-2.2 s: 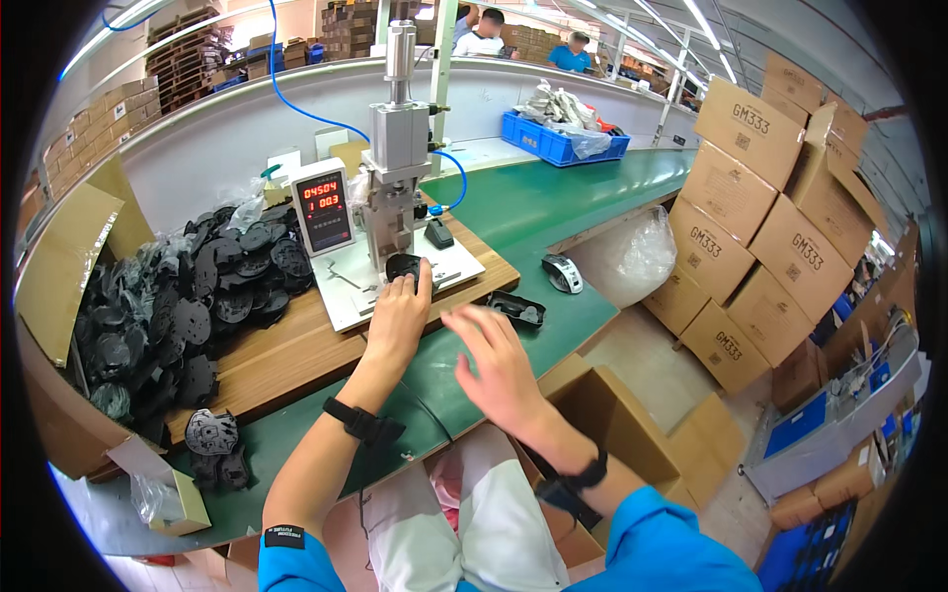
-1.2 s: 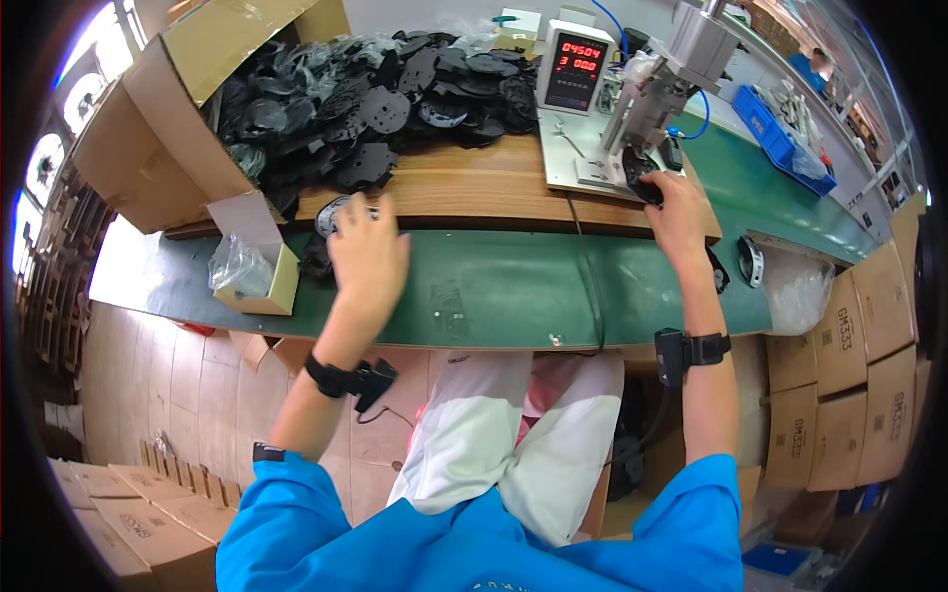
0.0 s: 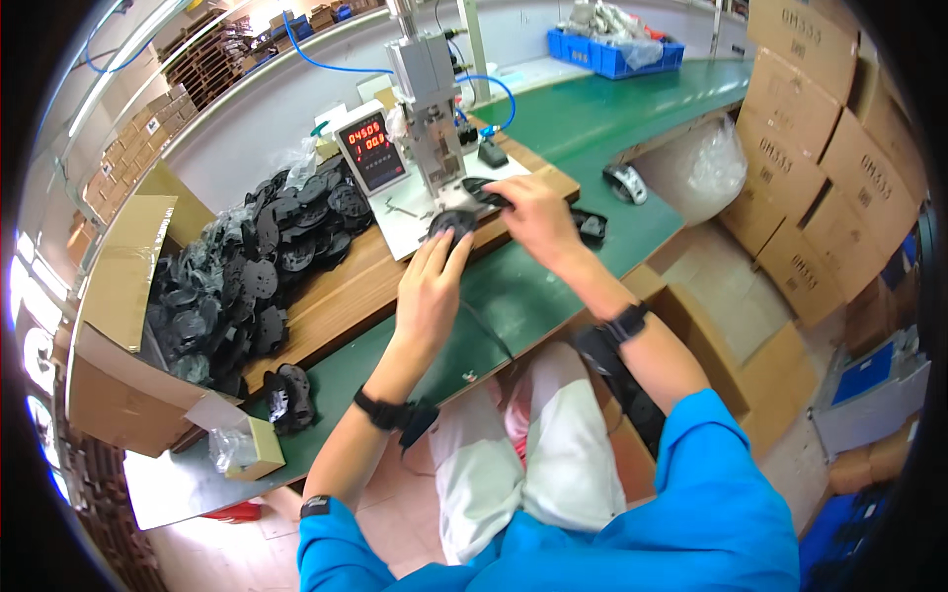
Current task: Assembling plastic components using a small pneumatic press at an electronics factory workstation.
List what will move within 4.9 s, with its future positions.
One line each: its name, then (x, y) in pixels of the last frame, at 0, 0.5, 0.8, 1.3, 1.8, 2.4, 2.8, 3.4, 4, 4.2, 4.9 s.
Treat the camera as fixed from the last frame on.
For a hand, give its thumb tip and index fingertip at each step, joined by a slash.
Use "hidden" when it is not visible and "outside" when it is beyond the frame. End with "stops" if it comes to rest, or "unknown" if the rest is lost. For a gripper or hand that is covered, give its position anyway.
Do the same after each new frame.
black plastic mouse base plate: (484, 191) (649, 403) (650, 405) hidden hidden hidden hidden hidden hidden hidden hidden
black plastic mouse base plate: (450, 226) (461, 191) (465, 190) (460, 190) (453, 202) (447, 207) (462, 195) (617, 332) (637, 351) (657, 412) hidden
black plastic mouse base plate: (287, 394) (287, 394) (287, 394) (287, 394) (287, 394) (282, 378) (366, 283) (452, 191) (447, 189) (465, 189) (454, 185)
left hand: (448, 272)/(465, 234) (458, 219)/(468, 194) (459, 218)/(468, 197) (451, 219)/(439, 163) (333, 379)/(301, 350) (290, 412)/(276, 392) (366, 329)/(369, 292) (463, 219)/(473, 196) (456, 216)/(462, 199) (471, 219)/(481, 194) (452, 235)/(442, 182)
right hand: (508, 207)/(491, 189) (662, 410)/(661, 391) (643, 422)/(648, 405) (480, 214)/(467, 194) (492, 211)/(475, 196) (488, 219)/(468, 205) (491, 209)/(478, 193) (630, 357)/(629, 339) (642, 378)/(648, 357) (646, 425)/(649, 411) (476, 219)/(462, 196)

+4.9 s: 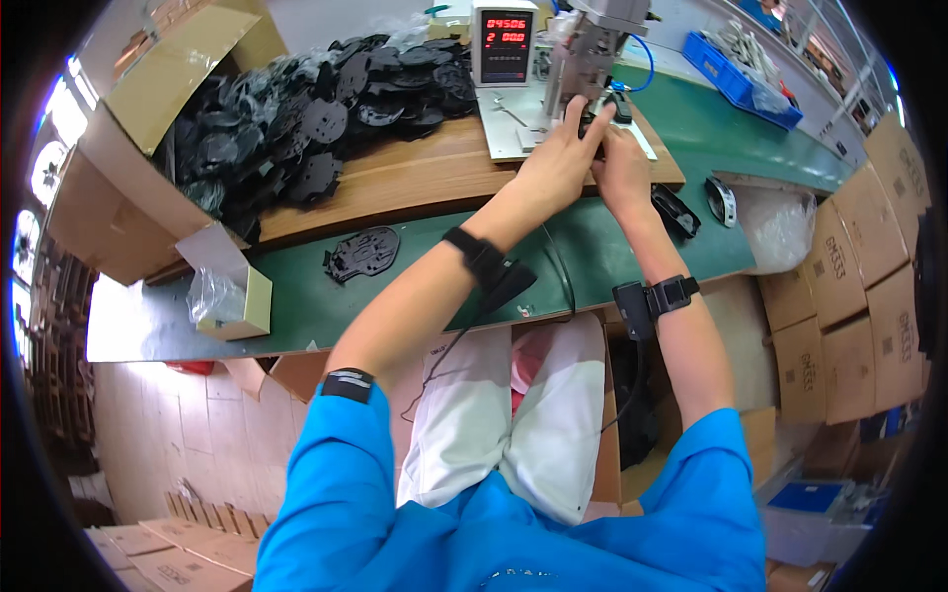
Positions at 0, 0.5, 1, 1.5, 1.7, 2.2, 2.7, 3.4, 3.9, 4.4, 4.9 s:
black plastic mouse base plate: (592, 118) (596, 133) (588, 134) (594, 131) (637, 205) (653, 422) hidden hidden hidden hidden hidden
black plastic mouse base plate: (363, 253) (374, 257) (371, 290) (462, 248) (584, 168) (585, 125) (586, 126) (592, 134) (591, 137) (584, 133) (649, 169)
black plastic mouse base plate: hidden hidden hidden hidden hidden hidden hidden hidden hidden (340, 156) (565, 144)
left hand: (574, 163)/(594, 109) (368, 316)/(355, 268) (361, 353)/(378, 312) (440, 294)/(472, 259) (562, 202)/(609, 178) (583, 153)/(603, 137) (581, 155)/(603, 135) (493, 166)/(513, 122) (348, 202)/(355, 159) (363, 163)/(330, 147) (553, 178)/(576, 155)
right hand: (596, 161)/(595, 133) (608, 159)/(598, 135) (602, 162)/(593, 139) (606, 158)/(600, 139) (644, 230)/(649, 204) (651, 425)/(657, 413) (635, 336)/(643, 311) (611, 160)/(600, 140) (612, 162)/(602, 146) (604, 161)/(595, 141) (649, 188)/(656, 170)

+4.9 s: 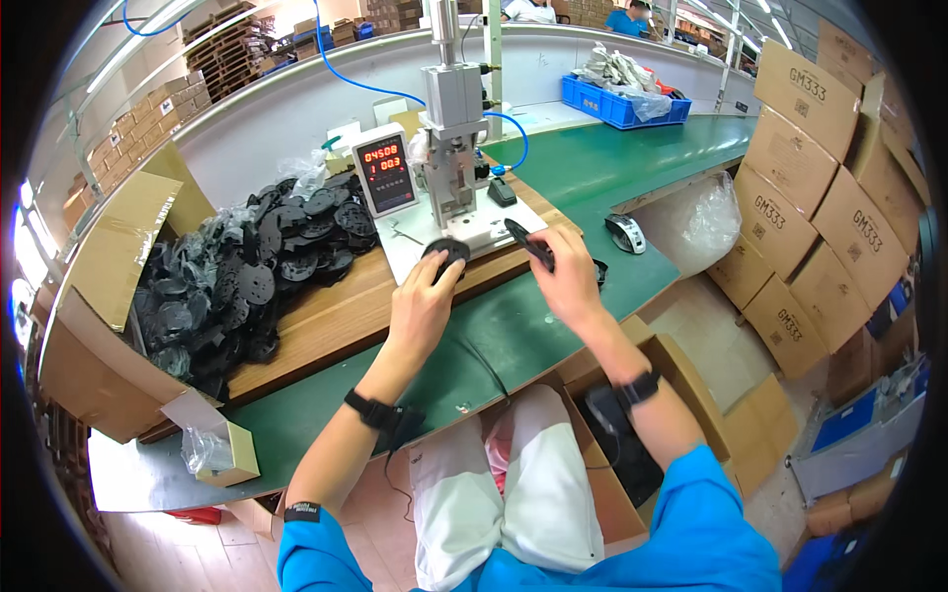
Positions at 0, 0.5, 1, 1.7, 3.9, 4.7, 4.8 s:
black plastic mouse base plate: (529, 244) (628, 434) (625, 448) hidden hidden hidden hidden
black plastic mouse base plate: (446, 255) (470, 230) (472, 227) (469, 220) (483, 230) (524, 180) (518, 187)
left hand: (446, 287)/(458, 261) (478, 254)/(486, 231) (478, 256)/(487, 235) (486, 257)/(485, 204) (375, 310)/(370, 294) (364, 310)/(366, 299) (363, 311)/(365, 302)
right hand: (533, 262)/(533, 244) (627, 441)/(631, 430) (614, 455)/(618, 446) (500, 261)/(492, 237) (500, 230)/(503, 214) (515, 152)/(506, 150) (509, 158)/(499, 156)

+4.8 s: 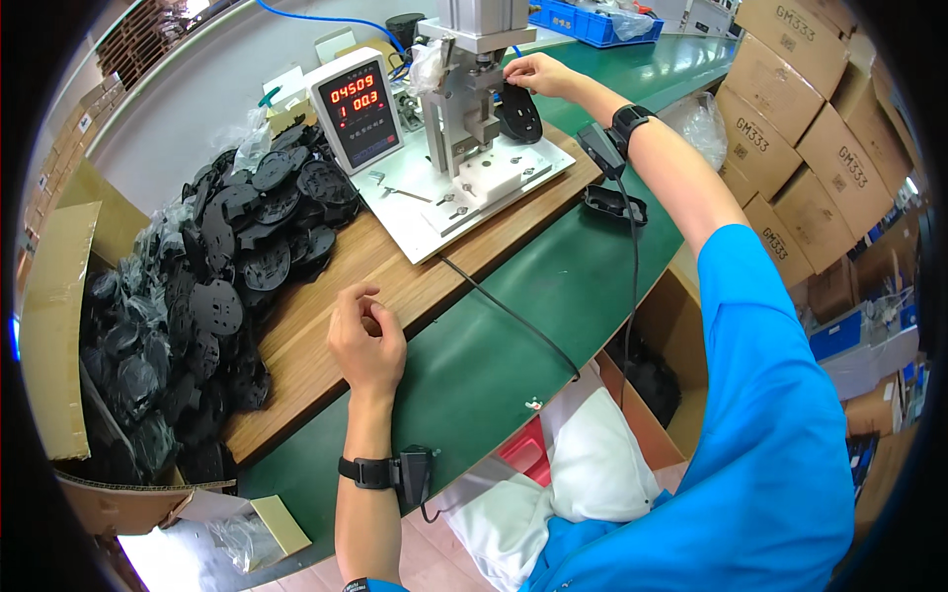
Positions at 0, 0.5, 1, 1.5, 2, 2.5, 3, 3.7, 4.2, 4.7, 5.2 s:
black plastic mouse base plate: (518, 112) (518, 110) (516, 94) (509, 96) (543, 94) (658, 387) hidden hidden hidden hidden hidden
black plastic mouse base plate: hidden hidden hidden hidden hidden hidden hidden (290, 245) (399, 269) (544, 236) (524, 182)
black plastic mouse base plate: hidden hidden hidden hidden hidden hidden hidden (249, 278) (217, 275) (399, 264) (404, 269)
left hand: (369, 302)/(369, 289) (374, 297)/(375, 286) (375, 293)/(379, 285) (378, 288)/(378, 286) (384, 285)/(384, 286) (359, 279)/(343, 261) (270, 312)/(227, 290) (318, 296)/(287, 284) (256, 309)/(234, 283) (375, 299)/(372, 262) (414, 300)/(409, 275)
right hand: (508, 80)/(494, 79) (503, 70)/(492, 64) (498, 121)/(511, 70) (493, 122)/(506, 74) (534, 121)/(552, 93) (672, 392)/(672, 397) (642, 378)/(636, 375) (313, 239)/(255, 236) (398, 235)/(394, 223) (569, 224)/(560, 193) (547, 191)/(529, 176)

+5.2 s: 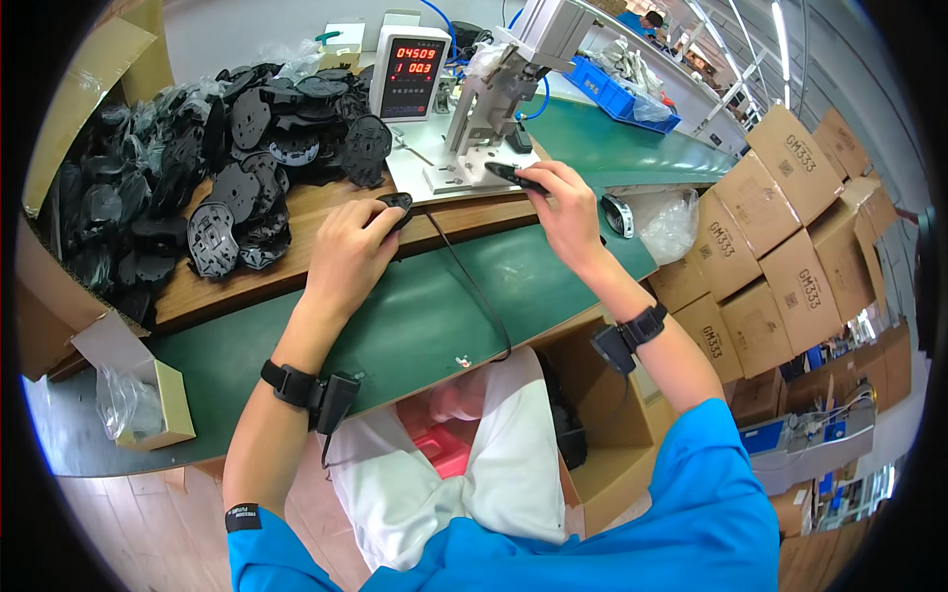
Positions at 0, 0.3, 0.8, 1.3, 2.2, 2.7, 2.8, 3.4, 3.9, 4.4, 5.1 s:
black plastic mouse base plate: (515, 178) (501, 162) (497, 165) (489, 170) (478, 163) (475, 158) (475, 160) (464, 161) (493, 161) (585, 336) (559, 426)
black plastic mouse base plate: (394, 206) (391, 206) (387, 208) (379, 210) (334, 208) (340, 201) (343, 205) (338, 215) (420, 173) (484, 156) (483, 154)
right hand: (531, 192)/(522, 173) (511, 180)/(504, 161) (510, 189)/(499, 167) (501, 198)/(493, 177) (488, 194)/(478, 180) (484, 193)/(478, 182) (485, 193)/(479, 182) (468, 196)/(465, 183) (505, 184)/(496, 169) (591, 367)/(597, 345) (560, 429)/(561, 419)

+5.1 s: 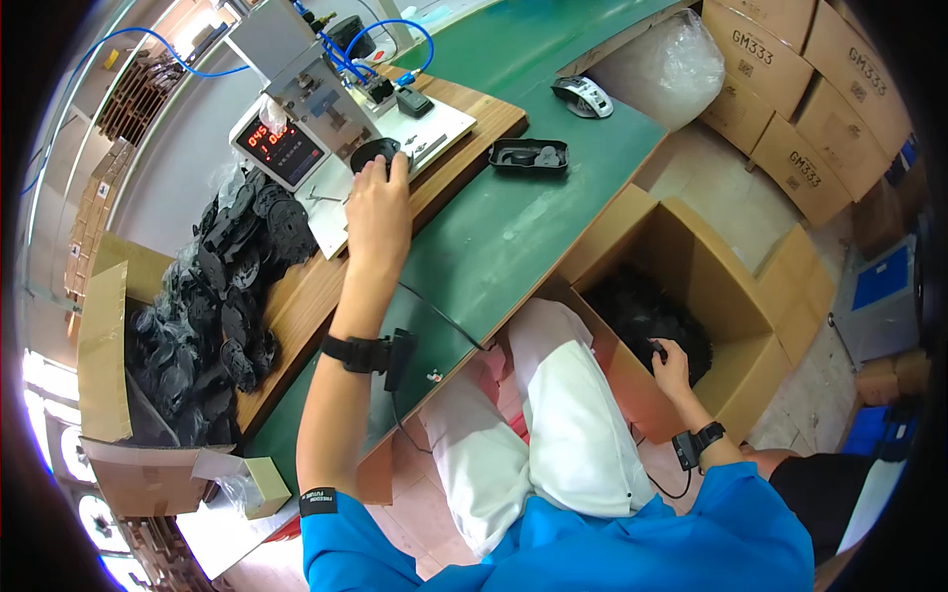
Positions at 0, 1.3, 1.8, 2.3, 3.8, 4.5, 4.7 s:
black plastic mouse base plate: (375, 155) (371, 157) (384, 161) (392, 154) (651, 306) (671, 360) hidden
black plastic mouse base plate: (237, 366) (237, 366) (237, 366) (236, 360) (375, 160) stops
left hand: (394, 187)/(395, 157) (396, 188)/(390, 154) (376, 208)/(350, 171) (266, 384)/(245, 370) (395, 183)/(401, 152) (396, 189)/(401, 154) (403, 180)/(406, 149)
right hand: (655, 354)/(654, 341) (478, 215)/(431, 172) (426, 163)/(400, 151) (429, 158)/(405, 146) (661, 320)/(660, 299) (664, 364)/(665, 355) (658, 365)/(660, 358)

